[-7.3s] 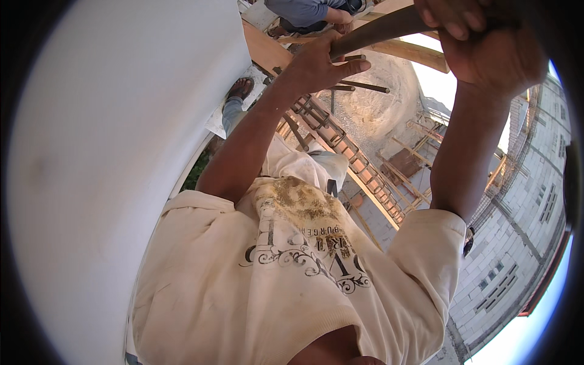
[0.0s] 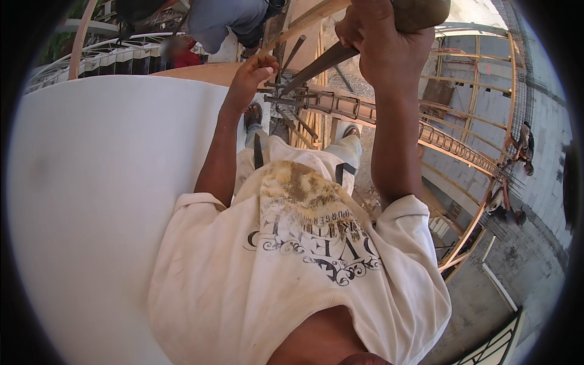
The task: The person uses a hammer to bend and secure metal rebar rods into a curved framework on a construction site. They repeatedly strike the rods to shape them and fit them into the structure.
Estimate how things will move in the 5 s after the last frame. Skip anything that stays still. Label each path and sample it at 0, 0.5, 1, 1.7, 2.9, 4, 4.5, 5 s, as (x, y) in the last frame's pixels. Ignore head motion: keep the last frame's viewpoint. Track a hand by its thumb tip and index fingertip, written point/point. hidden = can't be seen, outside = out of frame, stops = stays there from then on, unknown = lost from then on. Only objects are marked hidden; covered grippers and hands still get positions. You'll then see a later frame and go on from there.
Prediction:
long rusty rebar bending bar with notched head: (333, 57) (399, 76) (470, 195) (441, 211) (339, 203) (314, 197) (313, 173) (314, 163)
tapered steel rebar bender with dark hooked head: hidden hidden hidden (195, 34) (235, 150) (289, 172) (283, 172) (286, 159)
left hand: (275, 70)/(278, 60) (543, 144)/(535, 111) (324, 79)/(320, 92) (207, 15)/(208, 22) (128, 243)/(111, 207) (285, 160)/(278, 171) (279, 164)/(277, 173) (287, 158)/(284, 165)

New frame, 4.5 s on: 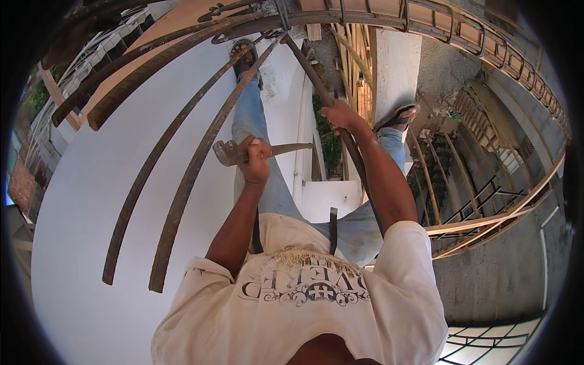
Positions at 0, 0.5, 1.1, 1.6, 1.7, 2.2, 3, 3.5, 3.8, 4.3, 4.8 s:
long rusty rebar bending bar with notched head: (339, 121) (344, 98) (366, 96) (317, 92) (313, 100) (308, 113) (299, 103) (286, 86) (285, 82) (319, 136) (309, 68)
tapered steel rebar bender with dark hooked head: (266, 151) (274, 120) (293, 106) (289, 100) (292, 100) (285, 99) (275, 93) (276, 89) (276, 85) (300, 81) hidden
left hand: (256, 141)/(256, 156) (273, 120)/(274, 131) (299, 110)/(293, 119) (292, 108)/(288, 117) (295, 109)/(291, 117) (283, 104)/(278, 114) (274, 94)/(272, 108) (271, 81)/(271, 91) (269, 75)/(269, 84) (302, 81)/(298, 89) (309, 81)/(306, 83)
right hand: (326, 113)/(328, 114) (344, 107)/(346, 108) (359, 100)/(366, 99) (310, 92)/(318, 100) (307, 101)/(313, 109) (307, 121)/(311, 126) (292, 97)/(295, 99) (283, 97)/(285, 93) (273, 99)/(288, 88) (294, 94)/(300, 91) (312, 96)/(320, 97)

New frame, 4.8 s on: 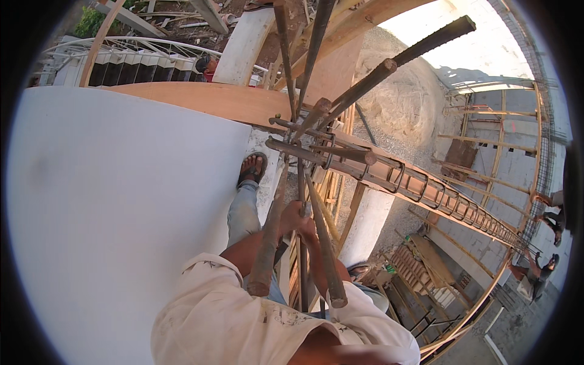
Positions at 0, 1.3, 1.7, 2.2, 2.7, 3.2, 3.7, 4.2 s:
long rusty rebar bending bar with notched head: (302, 203) (397, 288) (420, 334) (402, 287) (423, 310) (428, 297) (458, 291) (464, 283)
tapered steel rebar bender with dark hooked head: hidden (349, 302) (408, 305) (442, 296) (480, 310) (441, 312) (465, 294) (470, 284)
left hand: (308, 212)/(304, 213) (362, 297)/(348, 297) (416, 308)/(404, 309) (446, 304)/(433, 303) (474, 323)/(468, 322) (480, 263)/(463, 259) (321, 166)/(308, 159) (324, 175)/(317, 170)
right hand: (297, 226)/(301, 229) (359, 294)/(354, 298) (424, 307)/(418, 308) (410, 276)/(403, 275) (423, 304)/(441, 285) (442, 297)/(446, 296) (469, 289)/(470, 291) (479, 297)/(478, 298)

